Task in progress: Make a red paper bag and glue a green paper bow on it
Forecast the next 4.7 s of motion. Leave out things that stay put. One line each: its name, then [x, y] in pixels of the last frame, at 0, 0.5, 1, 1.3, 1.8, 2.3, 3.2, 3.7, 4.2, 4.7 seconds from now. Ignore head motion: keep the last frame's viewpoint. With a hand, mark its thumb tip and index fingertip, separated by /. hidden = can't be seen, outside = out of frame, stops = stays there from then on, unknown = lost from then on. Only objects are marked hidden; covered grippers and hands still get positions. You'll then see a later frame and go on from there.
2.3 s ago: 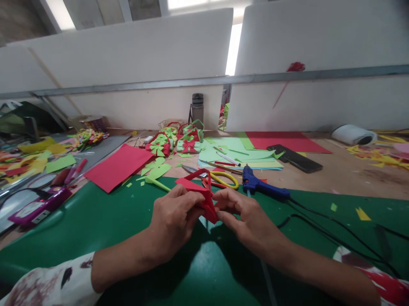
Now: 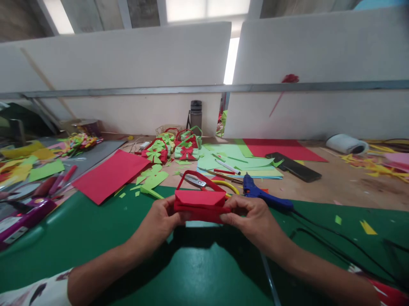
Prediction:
red paper bag with handle: [199, 206] [195, 218] [194, 212] [194, 219] [195, 220] [195, 221] [195, 222] [195, 224] stops
left hand: [193, 212]/[193, 201] [177, 230]/[183, 229] [178, 222]/[186, 216] [178, 224]/[184, 212] [180, 214]/[181, 221] [177, 216]/[178, 209] [176, 217]/[178, 217] [177, 226]/[180, 226] [175, 224]/[182, 216] [174, 221]/[175, 228]
right hand: [221, 216]/[224, 219] [217, 226]/[212, 228] [214, 222]/[206, 223] [213, 224]/[204, 213] [213, 217]/[212, 224] [216, 217]/[212, 211] [214, 215]/[211, 218] [211, 219]/[208, 222] [216, 225]/[207, 211] [219, 216]/[218, 214]

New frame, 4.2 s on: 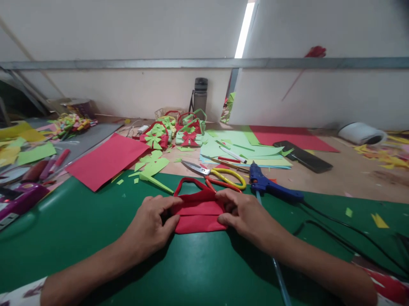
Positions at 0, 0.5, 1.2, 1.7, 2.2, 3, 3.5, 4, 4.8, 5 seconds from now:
left hand: [177, 213]/[185, 205] [176, 210]/[178, 217] [177, 222]/[177, 227] [178, 217]/[177, 214] [177, 210]/[182, 207] [178, 211]/[182, 214] [178, 212]/[185, 216] [177, 221]/[189, 220] [174, 220]/[181, 221] [182, 227]/[182, 229]
right hand: [221, 215]/[212, 201] [225, 206]/[224, 204] [226, 208]/[210, 204] [225, 208]/[211, 201] [228, 212]/[212, 203] [220, 200]/[223, 205] [221, 202]/[222, 202] [221, 201]/[222, 201] [215, 262]/[207, 225] [211, 269]/[208, 224]

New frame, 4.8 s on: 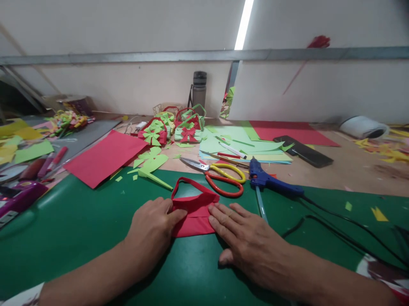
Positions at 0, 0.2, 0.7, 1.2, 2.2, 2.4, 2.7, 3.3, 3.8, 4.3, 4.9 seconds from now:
left hand: [174, 216]/[181, 217] [182, 223]/[182, 225] outside/[200, 226] [221, 302]/[201, 224] outside/[217, 227] outside/[210, 232] outside/[203, 231] outside/[188, 234] outside/[198, 232] outside/[194, 230] [219, 282]/[205, 224]
right hand: [215, 256]/[207, 220] [211, 263]/[207, 219] [204, 272]/[205, 221] [210, 277]/[212, 224] [234, 239]/[217, 225] [232, 236]/[220, 226] [223, 241]/[211, 224] [218, 272]/[203, 226] [217, 274]/[203, 225] [221, 274]/[207, 230] [219, 215]/[217, 219]

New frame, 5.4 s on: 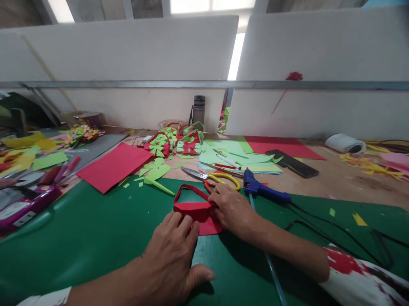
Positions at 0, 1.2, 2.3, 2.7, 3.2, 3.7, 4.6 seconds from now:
left hand: [218, 278]/[199, 233] [177, 213]/[188, 205] [184, 219]/[186, 217] [181, 228]/[188, 221] [182, 228]/[195, 221] [181, 231]/[191, 220] [181, 226]/[187, 218]
right hand: [214, 206]/[211, 206] [216, 203]/[216, 211] [213, 212]/[211, 214] [218, 216]/[213, 216] [219, 218]/[203, 210] [225, 218]/[215, 217] [219, 219]/[211, 215]

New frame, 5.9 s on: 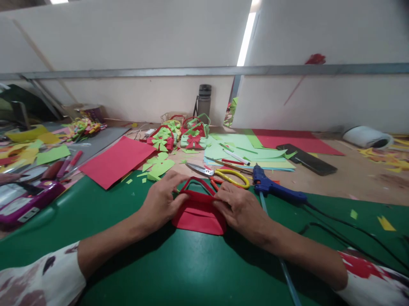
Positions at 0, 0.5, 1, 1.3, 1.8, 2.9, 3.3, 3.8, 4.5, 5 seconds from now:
red paper bag with handle: [199, 213] [202, 197] [209, 196] [212, 201] [212, 204] [215, 210] [216, 216] [212, 212] [214, 211] [211, 206]
left hand: [185, 191]/[189, 181] [196, 200]/[199, 193] [207, 203]/[211, 194] [211, 206]/[213, 198] [213, 201]/[214, 198] [213, 198]/[219, 193] [218, 204]/[224, 204] [213, 201]/[220, 198] [211, 198]/[215, 198] [206, 196]/[210, 192]
right hand: [216, 198]/[217, 206] [224, 185]/[227, 197] [222, 190]/[217, 182] [224, 194]/[218, 182] [221, 197]/[213, 189] [229, 199]/[211, 186] [223, 199]/[211, 183] [217, 202]/[209, 192] [226, 195]/[213, 193] [227, 199]/[227, 169]

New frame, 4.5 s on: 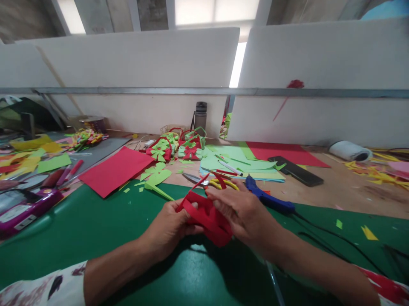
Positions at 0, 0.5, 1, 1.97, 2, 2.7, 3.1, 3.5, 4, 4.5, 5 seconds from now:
red paper bag with handle: [205, 218] [203, 213] [205, 215] [199, 209] [199, 209] [209, 204] [210, 197] [205, 197] [201, 195] [199, 197] [191, 192]
left hand: [202, 205]/[207, 206] [198, 202]/[202, 200] [202, 207]/[205, 204] [195, 209]/[201, 198] [195, 211]/[202, 199] [195, 188]/[208, 192] [204, 197]/[205, 185] [193, 188]/[198, 188] [188, 188]/[195, 184] [199, 184]/[204, 189] [193, 179]/[202, 190]
right hand: [216, 202]/[204, 200] [217, 206]/[218, 178] [217, 211]/[213, 181] [219, 222]/[212, 200] [220, 221]/[212, 201] [235, 206]/[215, 201] [230, 206]/[214, 204] [228, 204]/[218, 192] [221, 210]/[216, 199] [221, 212]/[212, 207] [220, 213]/[214, 205]

